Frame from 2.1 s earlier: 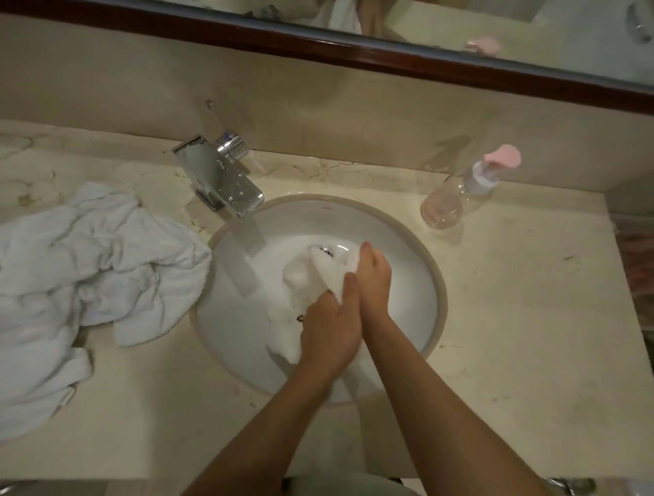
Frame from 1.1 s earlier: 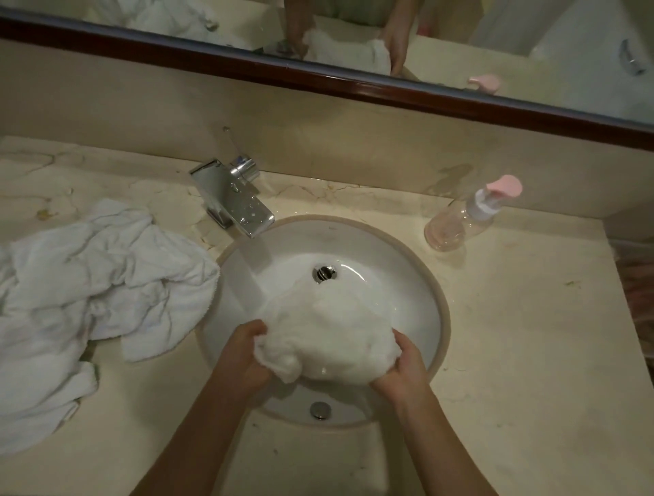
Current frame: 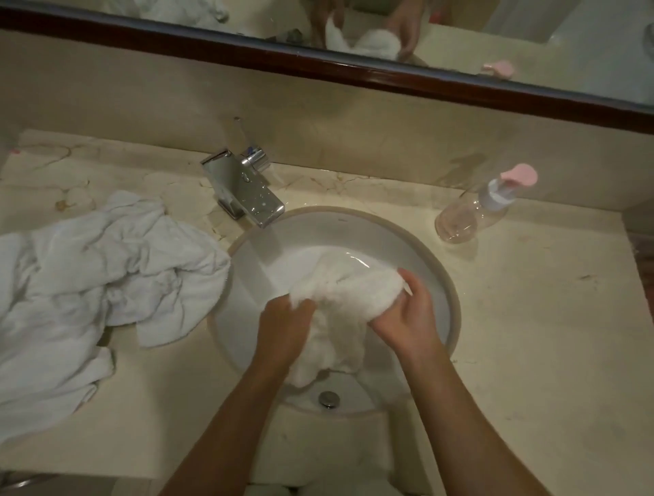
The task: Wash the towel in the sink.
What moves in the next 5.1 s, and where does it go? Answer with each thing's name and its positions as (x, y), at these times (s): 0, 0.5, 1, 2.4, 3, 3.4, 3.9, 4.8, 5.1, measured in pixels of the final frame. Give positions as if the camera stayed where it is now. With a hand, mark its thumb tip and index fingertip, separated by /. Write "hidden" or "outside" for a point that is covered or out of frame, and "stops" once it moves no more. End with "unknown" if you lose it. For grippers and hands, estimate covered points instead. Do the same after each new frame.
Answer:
small white towel with red logo: (335, 312) (339, 316) (334, 331) (347, 321) (336, 326) (333, 332) (334, 324) (331, 350) (321, 310)
left hand: (309, 298)/(313, 315) (329, 290)/(343, 310) (310, 252)/(328, 273) (336, 301)/(343, 319) (294, 297)/(301, 273) (316, 270)/(340, 273) (329, 241)/(343, 245) (325, 350)/(310, 355) (302, 330)/(309, 321)
right hand: (386, 272)/(363, 270) (352, 286)/(348, 302) (334, 267)/(323, 279) (358, 251)/(347, 265) (393, 309)/(387, 307) (348, 269)/(335, 279) (365, 214)/(354, 229) (335, 339)/(340, 353) (330, 320)/(344, 310)

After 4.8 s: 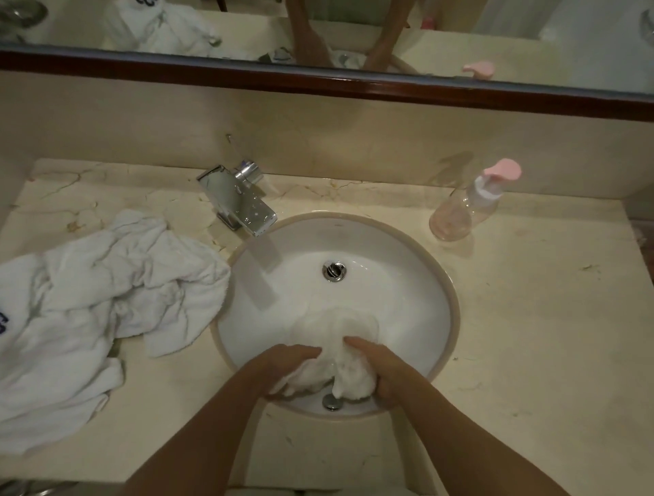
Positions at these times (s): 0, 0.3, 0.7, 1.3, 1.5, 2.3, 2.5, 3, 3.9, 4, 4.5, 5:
small white towel with red logo: (332, 353) (321, 314) (329, 332) (318, 331) (327, 320) (308, 353) (314, 352) (320, 338) (313, 334) (297, 339) (310, 346) (316, 337)
left hand: (326, 353)/(312, 359) (303, 335)/(310, 326) (309, 296)/(324, 311) (296, 270)/(314, 289) (350, 310)/(349, 338) (302, 295)/(320, 306) (307, 300)/(325, 310) (313, 288)/(329, 304) (299, 273)/(301, 291) (278, 258)/(289, 286) (266, 313)/(280, 330) (308, 296)/(318, 313)
right hand: (336, 342)/(343, 357) (329, 323)/(343, 313) (341, 296)/(329, 311) (324, 293)/(322, 298) (352, 280)/(350, 282) (327, 316)/(314, 333) (334, 299)/(324, 308) (341, 268)/(328, 286) (307, 276)/(297, 299) (290, 282)/(285, 310) (341, 330)/(328, 331) (311, 303)/(303, 322)

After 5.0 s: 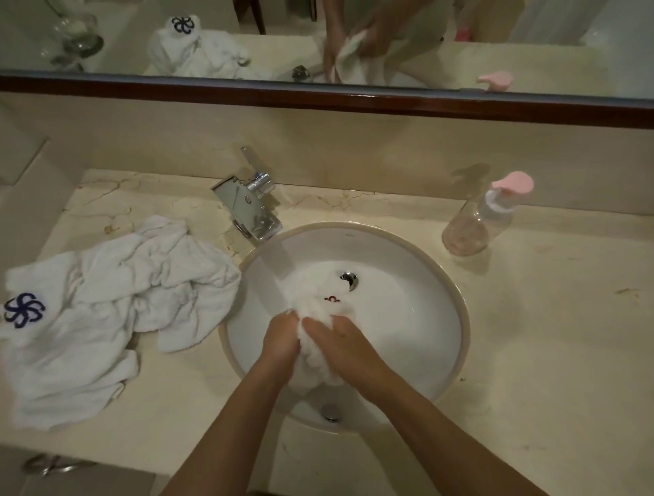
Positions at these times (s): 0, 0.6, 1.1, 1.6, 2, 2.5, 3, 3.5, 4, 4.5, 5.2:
small white towel with red logo: (315, 346) (310, 345) (322, 347) (334, 340) (332, 326) (320, 316) (292, 334) (317, 310) (306, 344) (329, 325) (295, 327)
left hand: (310, 304)/(321, 321) (286, 286)/(308, 305) (286, 328)/(292, 346) (322, 315)/(330, 322) (318, 310)/(305, 340) (322, 305)/(334, 309) (284, 288)/(297, 296) (321, 312)/(331, 325) (300, 291)/(323, 307) (309, 300)/(323, 308) (281, 300)/(288, 292)
right hand: (309, 311)/(301, 329) (304, 297)/(299, 316) (364, 336)/(341, 332) (335, 283)/(332, 302) (357, 284)/(337, 293) (336, 302)/(327, 313) (304, 289)/(299, 304) (340, 268)/(330, 275) (317, 299)/(310, 317) (345, 263)/(338, 273) (313, 305)/(321, 318)

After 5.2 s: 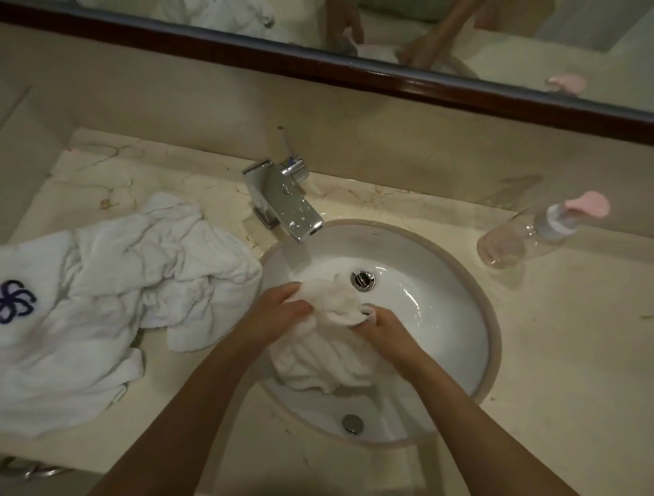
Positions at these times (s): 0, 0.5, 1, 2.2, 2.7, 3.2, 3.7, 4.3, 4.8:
small white towel with red logo: (325, 335) (333, 297) (332, 285) hidden (324, 311) (330, 314) (335, 301) (320, 283) (324, 300)
left hand: (314, 305)/(318, 295) (277, 293)/(294, 279) (296, 275)/(294, 274) unknown
right hand: (347, 313)/(350, 325) (283, 133)/(305, 142) (281, 122)/(300, 142) unknown

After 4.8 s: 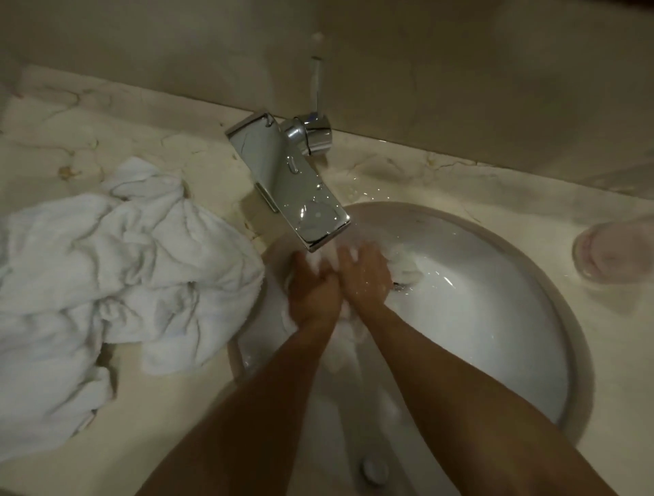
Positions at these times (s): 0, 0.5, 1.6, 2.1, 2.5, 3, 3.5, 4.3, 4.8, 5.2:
small white towel with red logo: (345, 302) (364, 312) (336, 293) (343, 291) (350, 302) (345, 287) (357, 300) (331, 332) (345, 327) (347, 317)
left hand: (321, 263)/(307, 254) (318, 267)/(326, 275) (336, 266)/(356, 280) (336, 292)/(324, 271) (332, 261)/(332, 274) (340, 295)/(329, 281) (305, 258)/(305, 267) (317, 275)/(325, 276) (333, 256)/(352, 270) (301, 323)/(308, 317)
right hand: (343, 246)/(353, 249) (434, 305)/(396, 306) (362, 230)/(348, 244) (351, 288)/(356, 287) (355, 251)/(356, 257) (354, 300)/(354, 292) (406, 259)/(393, 267) (321, 275)/(311, 294) (349, 236)/(344, 254) (402, 285)/(377, 279)

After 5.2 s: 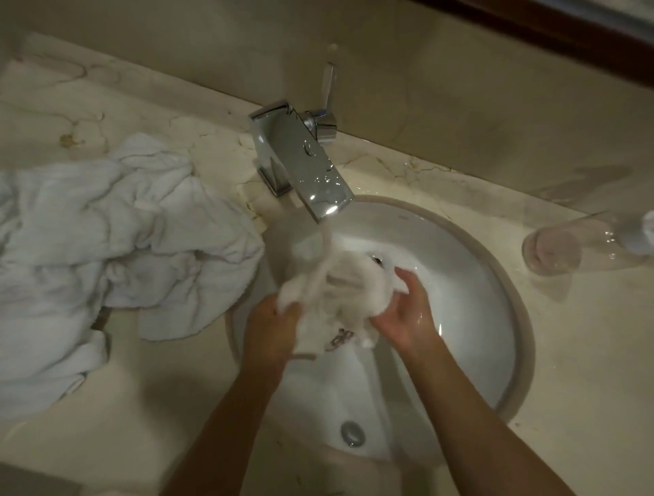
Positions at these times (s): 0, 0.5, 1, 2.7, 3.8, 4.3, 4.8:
small white towel with red logo: (335, 297) (334, 307) (329, 305) (317, 305) (317, 295) (345, 295) (331, 302)
left hand: (293, 300)/(299, 296) (330, 236)/(338, 241) (323, 244)/(337, 264) (319, 246)/(323, 245) (315, 230)/(325, 241) (330, 228)/(345, 246) (332, 240)/(336, 250)
right hand: (385, 270)/(363, 265) (339, 214)/(324, 237) (340, 214)/(331, 232) (324, 236)/(313, 253) (333, 256)/(330, 286) (351, 214)/(341, 228) (346, 234)/(328, 255)

